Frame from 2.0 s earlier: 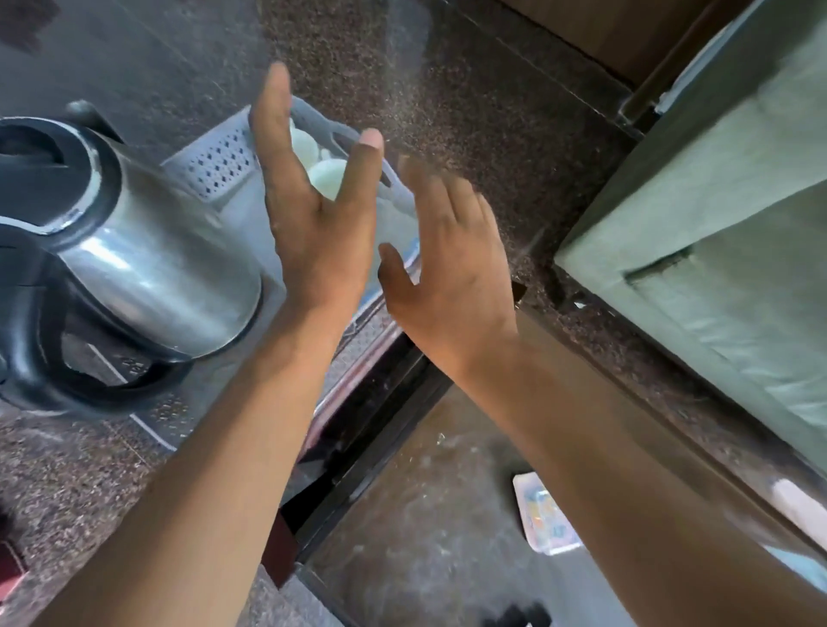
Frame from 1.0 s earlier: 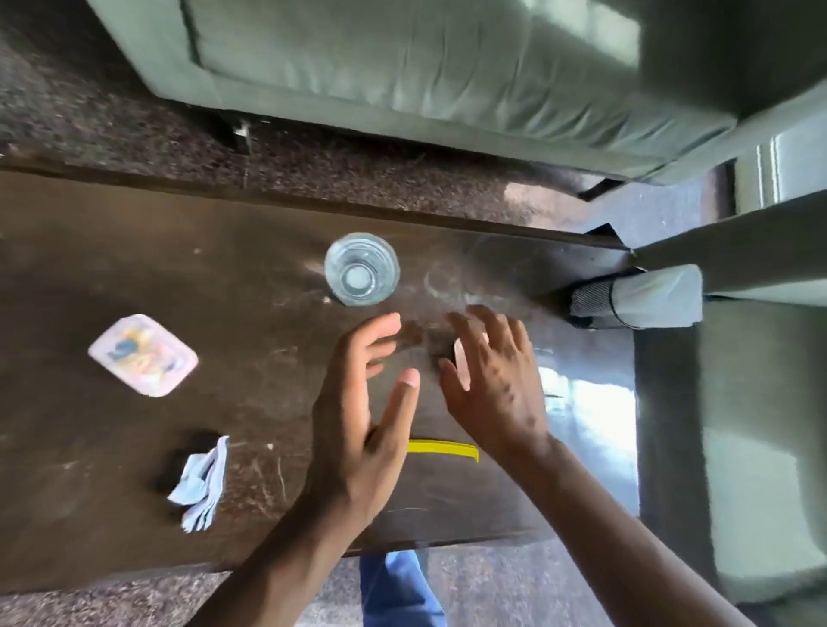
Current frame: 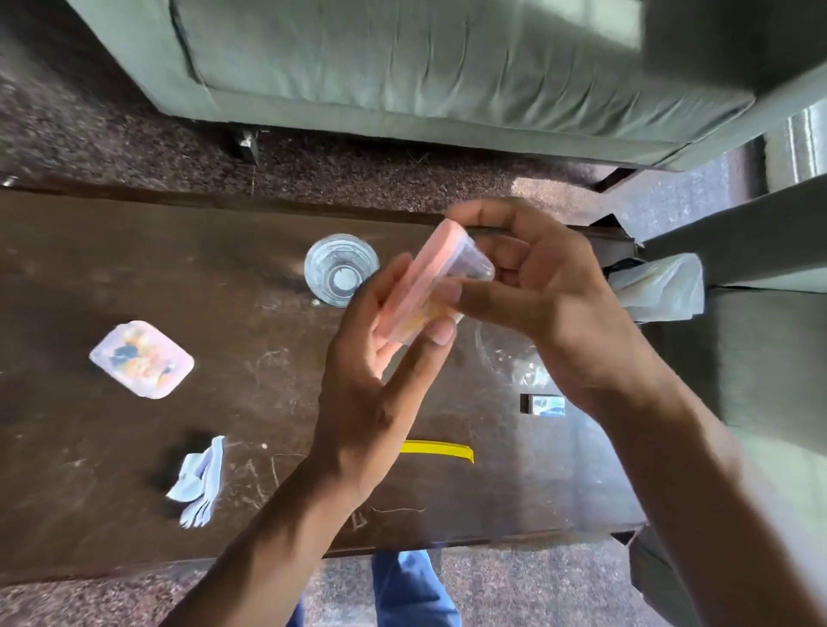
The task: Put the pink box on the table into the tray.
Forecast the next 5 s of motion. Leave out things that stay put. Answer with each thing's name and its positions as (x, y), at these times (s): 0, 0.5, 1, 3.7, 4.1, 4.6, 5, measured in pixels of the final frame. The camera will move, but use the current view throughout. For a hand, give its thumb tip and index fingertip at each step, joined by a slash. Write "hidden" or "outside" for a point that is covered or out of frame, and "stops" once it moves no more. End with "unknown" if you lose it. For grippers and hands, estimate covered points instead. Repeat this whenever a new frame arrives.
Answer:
small plastic box with pink lid: (433, 281) (51, 262) outside outside outside outside outside
small plastic box with pink lid: (142, 358) (134, 355) (125, 352) outside stops
left hand: (440, 322)/(407, 266) (76, 281)/(61, 234) outside outside outside outside outside
right hand: (444, 295)/(452, 224) (223, 308)/(242, 224) (80, 378)/(98, 316) outside outside outside outside

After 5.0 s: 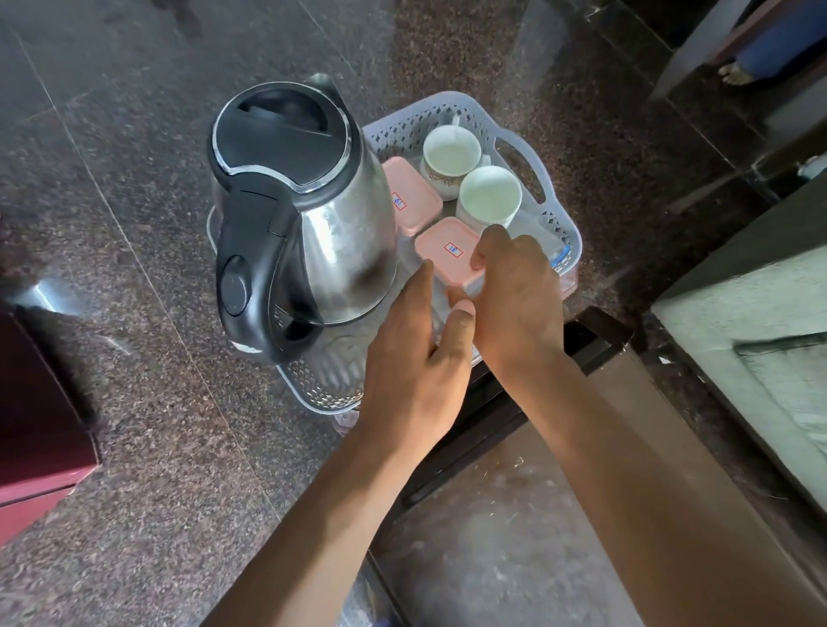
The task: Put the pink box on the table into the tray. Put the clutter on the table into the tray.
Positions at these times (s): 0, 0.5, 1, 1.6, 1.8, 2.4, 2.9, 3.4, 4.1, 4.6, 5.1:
small plastic box with pink lid: (451, 252) (435, 242) stops
yellow plastic clip: hidden hidden outside outside outside outside outside outside outside outside (591, 616)
left hand: (456, 303)/(431, 252) (465, 305)/(440, 266) (569, 483)/(586, 426) outside outside outside outside outside outside outside (622, 596)/(632, 594)
right hand: (456, 283)/(482, 255) (442, 277)/(465, 247) (699, 492)/(703, 464) outside outside outside outside outside outside outside outside

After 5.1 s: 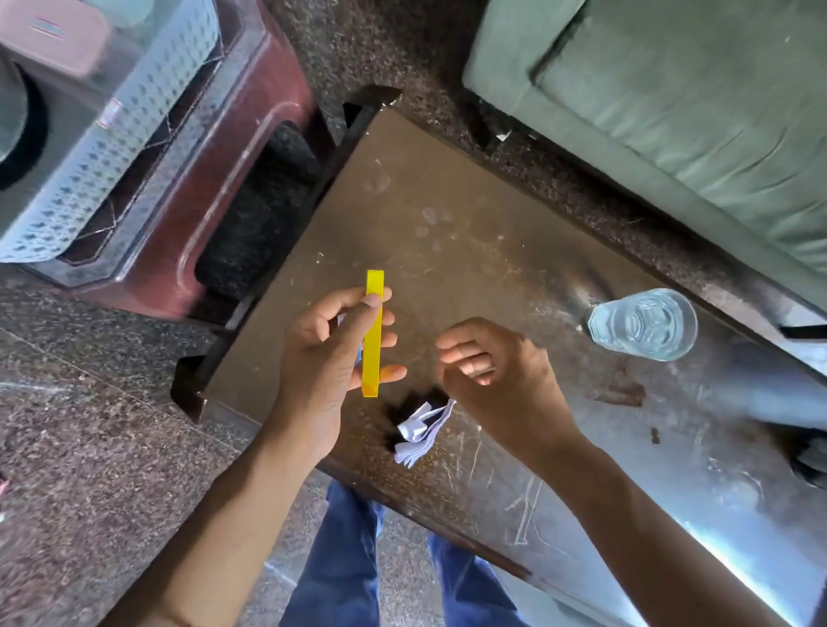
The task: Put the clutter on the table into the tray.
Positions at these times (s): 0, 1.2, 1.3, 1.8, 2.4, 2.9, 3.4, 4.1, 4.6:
small blue and white eraser: (358, 352) (173, 225) (139, 199) (92, 139) (51, 87) hidden hidden hidden hidden
yellow plastic clip: (373, 334) (244, 215) (215, 191) (115, 18) (162, 77) (154, 42) stops
crumpled white paper: (423, 432) (423, 432) (423, 432) (423, 432) (423, 432) (423, 432) (423, 432) (422, 375) (240, 227)
left hand: (377, 299)/(390, 294) (219, 171)/(238, 165) (179, 141)/(216, 148) (23, 37)/(31, 14) (107, 118)/(117, 93) (89, 93)/(103, 49) (311, 307)/(315, 259) (412, 360)/(391, 301) (247, 244)/(277, 233)
right hand: (450, 367)/(438, 349) (239, 234)/(239, 211) (193, 206)/(208, 185) (99, 20)/outside (116, 17)/(122, 5) (161, 58)/(148, 48) (437, 428)/(398, 390) (431, 382)/(415, 369) (265, 272)/(226, 228)

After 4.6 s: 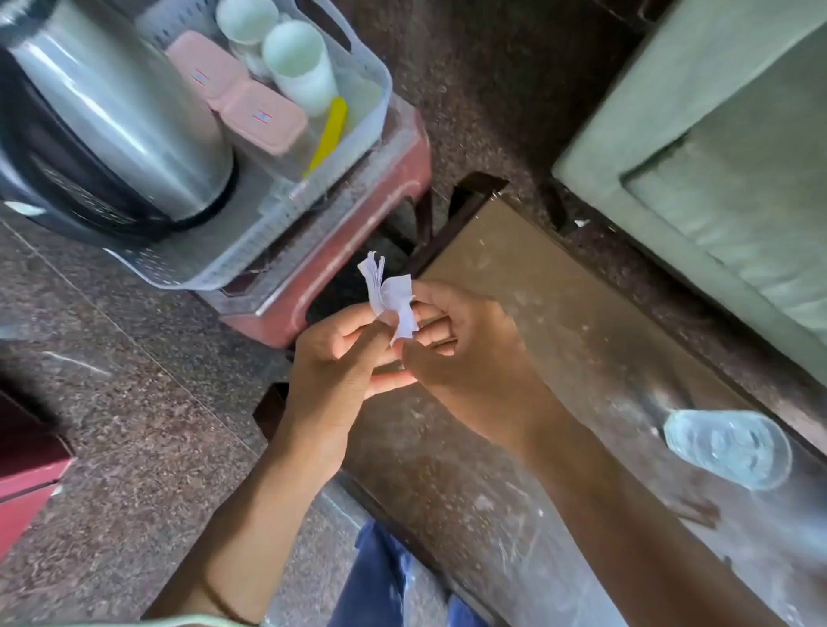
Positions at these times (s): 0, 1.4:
crumpled white paper: (389, 297) (351, 115)
left hand: (395, 314)/(419, 308) (323, 133)/(329, 104)
right hand: (405, 340)/(384, 299) (334, 135)/(357, 48)

